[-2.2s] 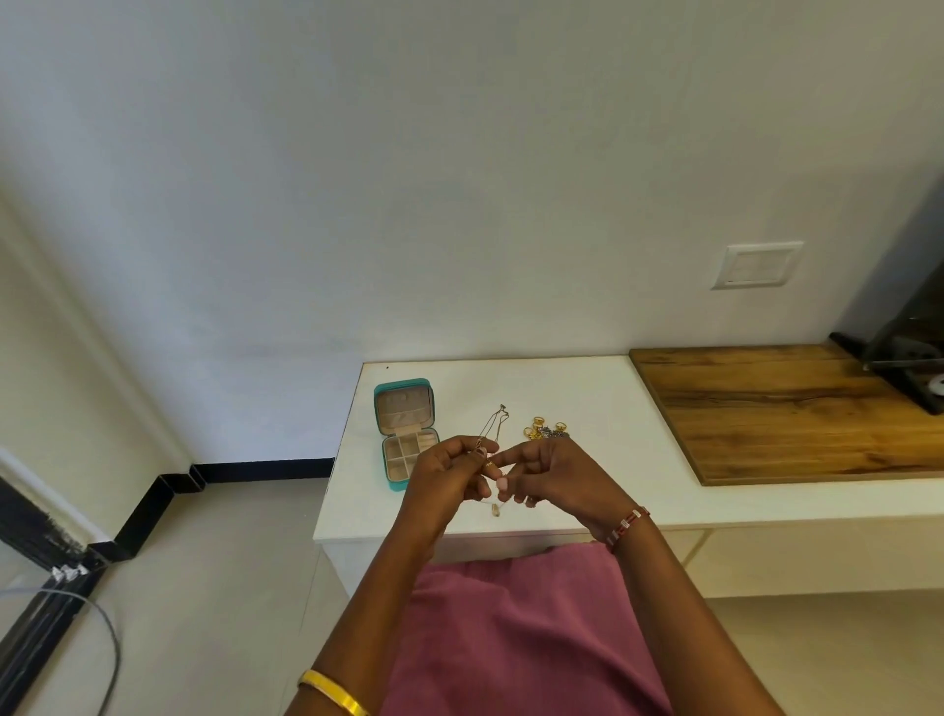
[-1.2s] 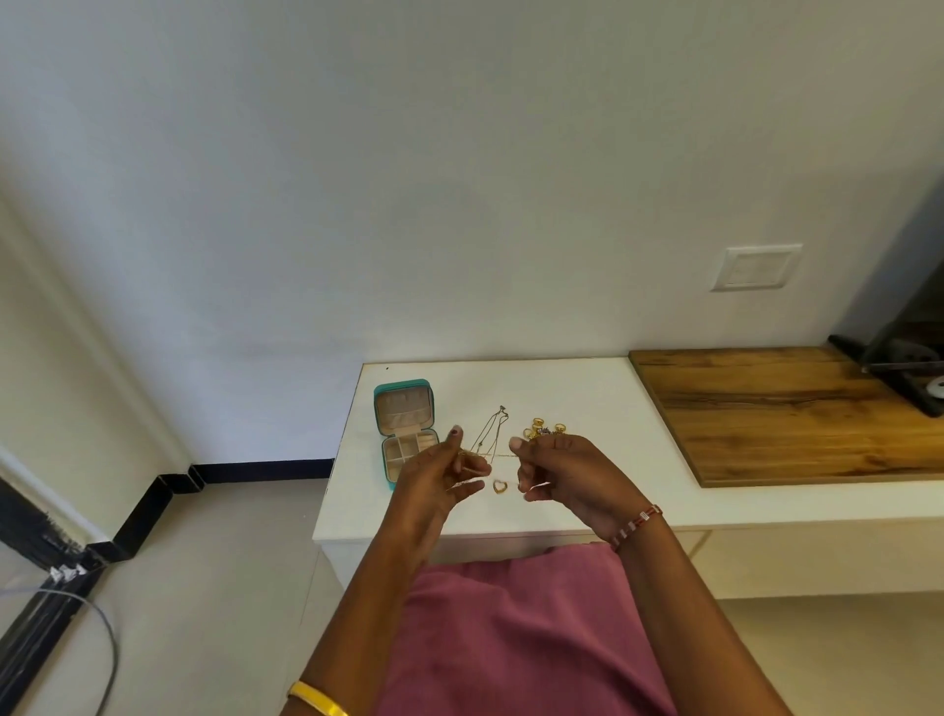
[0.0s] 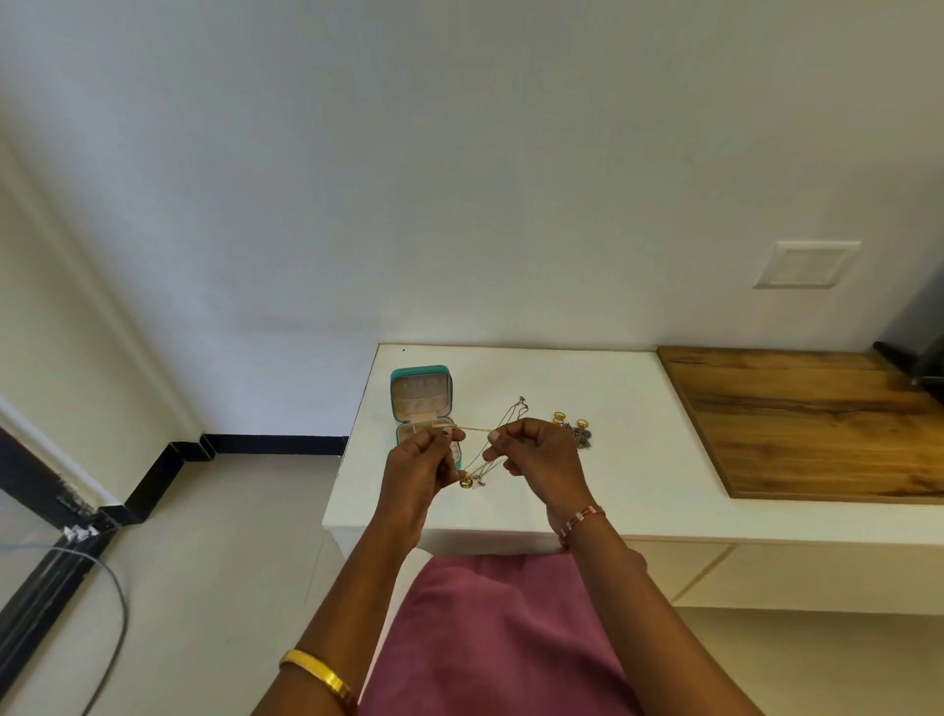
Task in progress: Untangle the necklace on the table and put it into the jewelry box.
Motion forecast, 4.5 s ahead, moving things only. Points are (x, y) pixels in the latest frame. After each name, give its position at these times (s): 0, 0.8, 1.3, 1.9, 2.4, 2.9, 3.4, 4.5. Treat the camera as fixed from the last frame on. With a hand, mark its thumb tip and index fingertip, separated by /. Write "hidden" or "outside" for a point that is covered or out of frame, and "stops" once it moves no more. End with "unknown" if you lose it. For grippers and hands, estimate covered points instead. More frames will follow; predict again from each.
gold necklace with heart pendant: (474, 434) (431, 385) (422, 394) (427, 388) (435, 391) (431, 388) (434, 390) (440, 396)
left hand: (447, 434)/(463, 430) (416, 393)/(420, 398) (402, 407)/(399, 404) (397, 390)/(388, 374) (397, 393)/(385, 378) stops
right hand: (493, 432)/(490, 438) (449, 379)/(450, 381) (438, 377)/(444, 380) (433, 378)/(441, 381) (439, 383)/(443, 383) (433, 376)/(441, 381) (441, 383)/(444, 383) (449, 399)/(453, 392)

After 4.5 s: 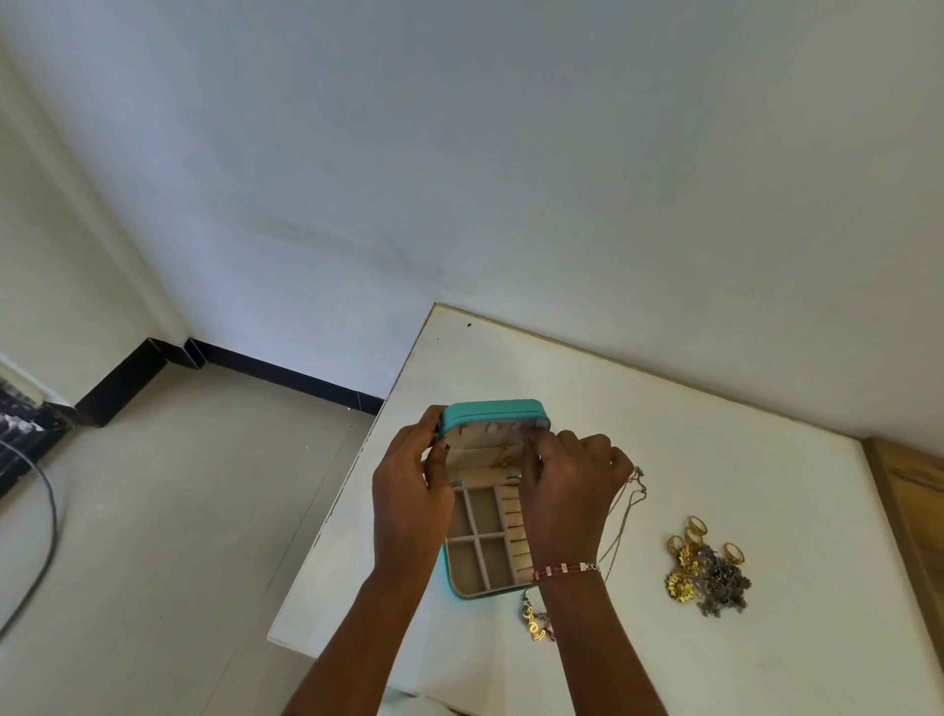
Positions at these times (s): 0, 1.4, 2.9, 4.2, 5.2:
teal jewelry box: (487, 481) (495, 510) stops
gold necklace with small charms: (611, 546) (611, 546) (647, 566) outside outside
left hand: (447, 444)/(437, 403) (515, 649)/(522, 615) (563, 647)/(587, 624) outside outside
right hand: (528, 454)/(540, 447) (544, 688)/(552, 616) (688, 567)/(685, 588) outside outside

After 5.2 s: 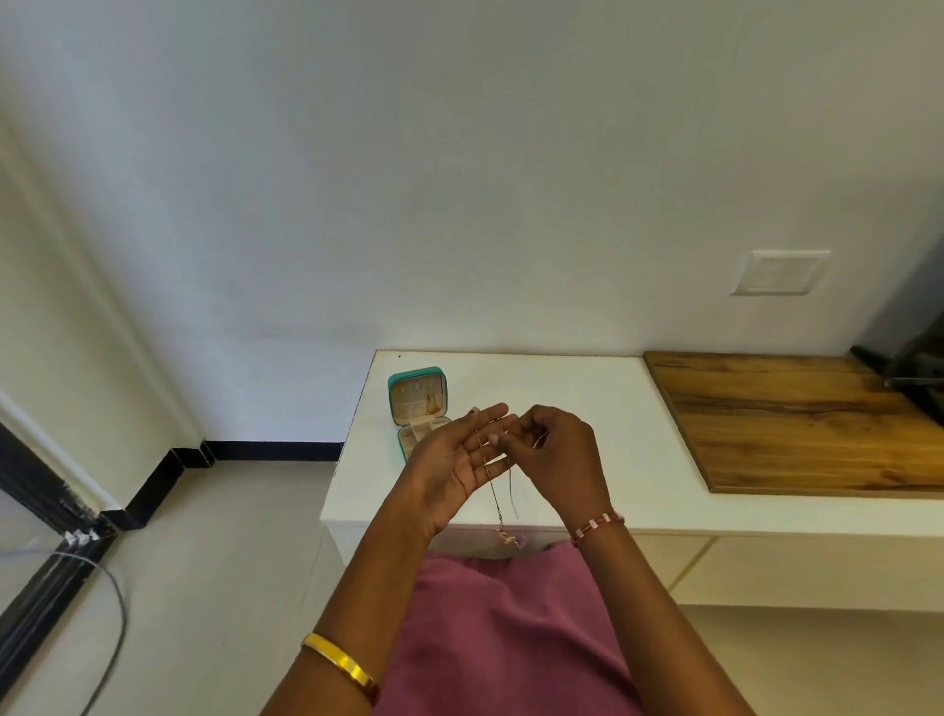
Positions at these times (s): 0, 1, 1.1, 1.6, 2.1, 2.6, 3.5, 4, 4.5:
gold necklace with small charms: (504, 502) (509, 521) (499, 515) (504, 527) (501, 524) (493, 499) (488, 505) (506, 490) (520, 492)
left hand: (483, 409)/(508, 409) (502, 468)/(524, 466) (506, 474)/(529, 471) (511, 455)/(524, 480) (510, 452)/(523, 477) (489, 455)/(508, 457) (493, 458)/(502, 435) (479, 449)/(487, 450) (502, 440)/(524, 465)
right hand: (497, 430)/(514, 439) (519, 428)/(499, 426) (515, 433)/(492, 432) (514, 454)/(491, 455) (509, 470)/(520, 475) (527, 475)/(541, 481) (497, 479)/(491, 475) (511, 449)/(507, 462) (519, 442)/(522, 460)

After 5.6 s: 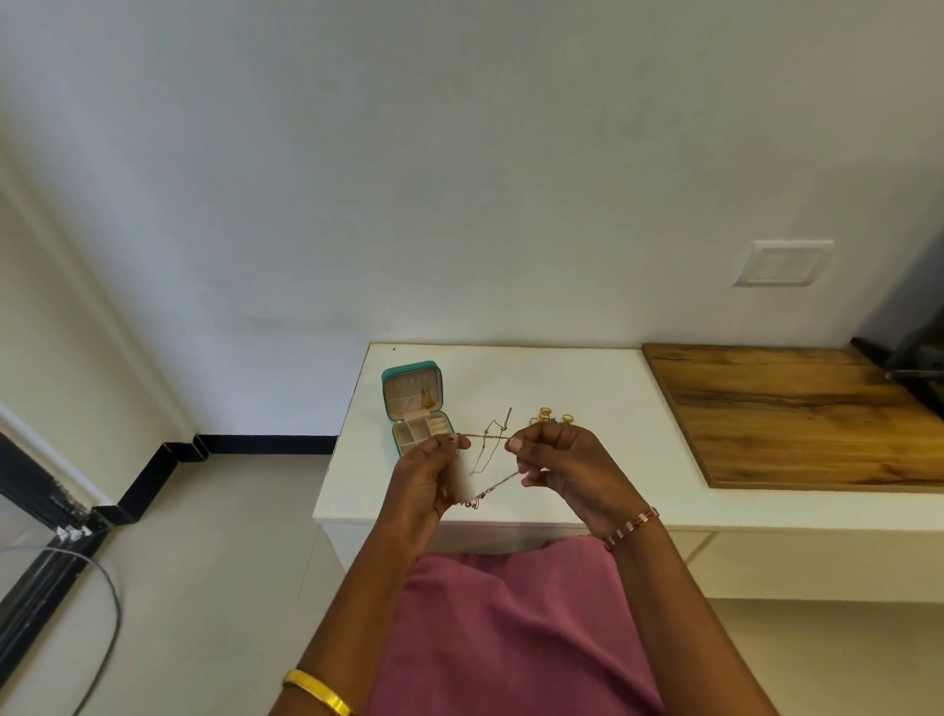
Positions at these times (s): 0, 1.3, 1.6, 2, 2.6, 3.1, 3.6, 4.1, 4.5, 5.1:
gold necklace with small charms: (485, 475) (405, 394) (408, 396) (406, 398) (416, 403) (419, 401) (420, 406) (419, 406) (416, 393) (418, 401)
left hand: (454, 441)/(471, 443) (388, 401)/(393, 404) (395, 390)/(371, 375) (394, 389)/(385, 378) (392, 393)/(381, 378) (392, 393)/(383, 381) (394, 427)/(383, 412) stops
right hand: (506, 446)/(507, 450) (414, 379)/(418, 380) (410, 378)/(415, 383) (402, 376)/(410, 380) (423, 377)/(426, 375) (434, 397)/(433, 390) (425, 419)/(430, 414) (418, 426)/(427, 418) (416, 400)/(424, 399) (448, 421)/(452, 412)

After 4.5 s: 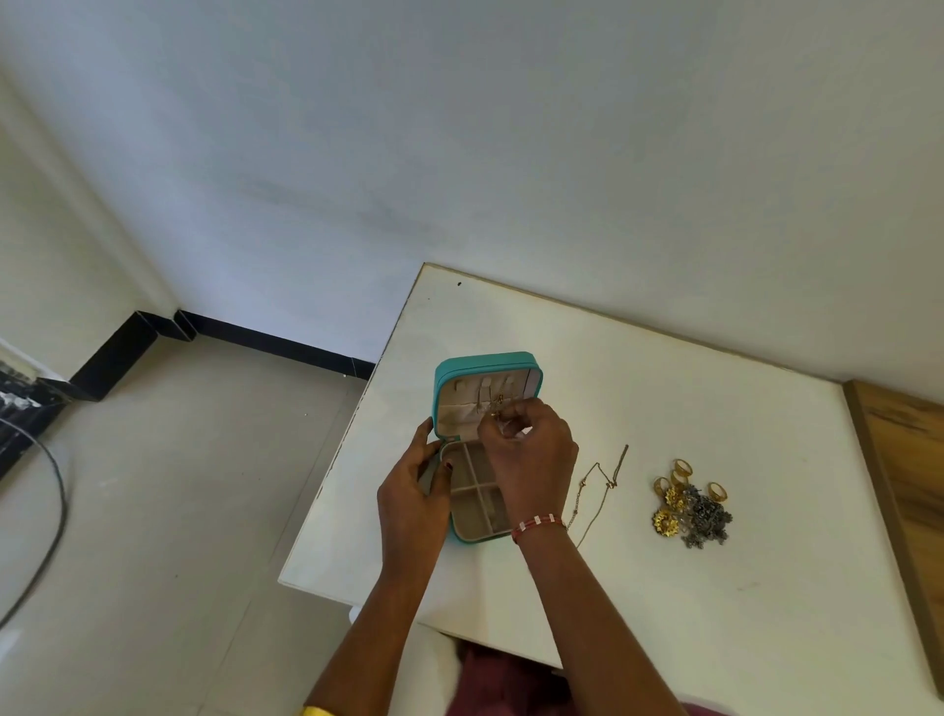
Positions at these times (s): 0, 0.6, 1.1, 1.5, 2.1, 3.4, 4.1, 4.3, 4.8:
teal jewelry box: (472, 441) (486, 438) (493, 451) (479, 452) (485, 453) (506, 464) stops
gold necklace with small charms: (491, 409) (492, 426) (492, 426) (495, 433) (489, 432) (505, 437) stops
beaded chain with silver pendant: (588, 503) (588, 503) (588, 503) (588, 503) (588, 503) (588, 503) (599, 527) (603, 532) (592, 555)
left hand: (445, 455)/(427, 415) (444, 456)/(427, 415) (450, 459)/(435, 418) (450, 457)/(437, 417) (450, 459)/(433, 419) (500, 556)/(511, 531) (532, 579)/(540, 551) (549, 595)/(564, 551) (545, 590)/(554, 553)
right hand: (485, 413)/(498, 413) (528, 457)/(536, 440) (510, 475)/(510, 459) (485, 496)/(485, 478) (495, 438)/(504, 433) (595, 583)/(591, 561) (585, 587)/(582, 543) (585, 598)/(578, 562) (601, 504)/(618, 478)

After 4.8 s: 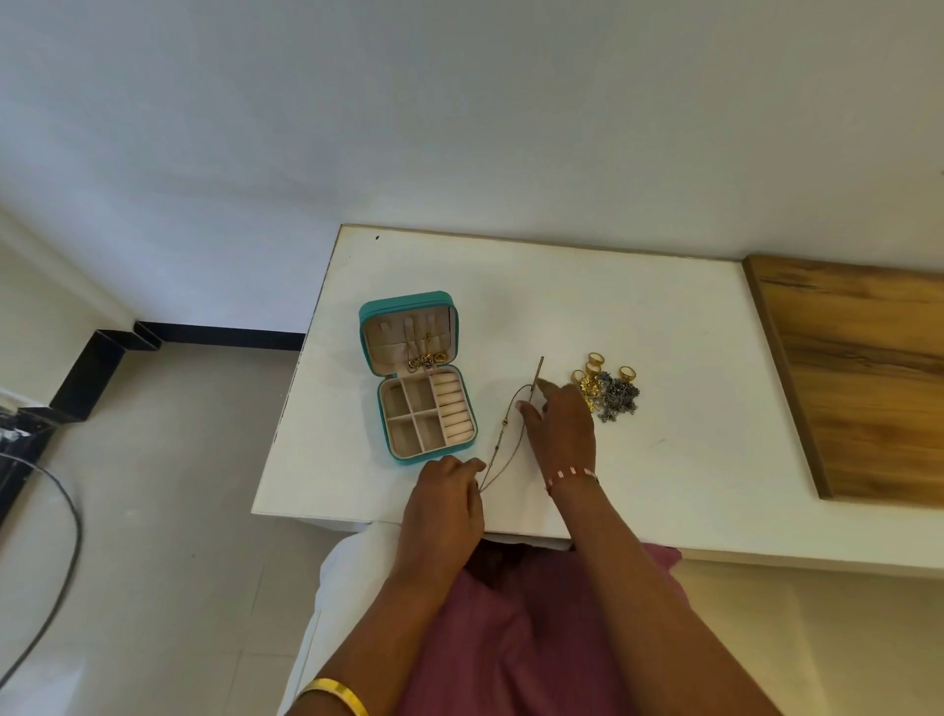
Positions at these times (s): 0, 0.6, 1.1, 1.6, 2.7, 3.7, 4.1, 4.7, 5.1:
beaded chain with silver pendant: (509, 437) (523, 442) (525, 454) (519, 459) (549, 546) (605, 713) (615, 713) (595, 608) (580, 641)
left hand: (474, 473)/(482, 445) (477, 478)/(481, 473) (471, 474)/(479, 463) (471, 476)/(481, 467) (477, 438)/(514, 449) (541, 576)/(577, 617) (636, 650)/outside (566, 623)/(626, 704) (540, 610)/(600, 686)
right hand: (522, 399)/(537, 376) (546, 441)/(563, 421) (557, 424)/(564, 409) (556, 406)/(555, 408) (593, 476)/(595, 481) unknown

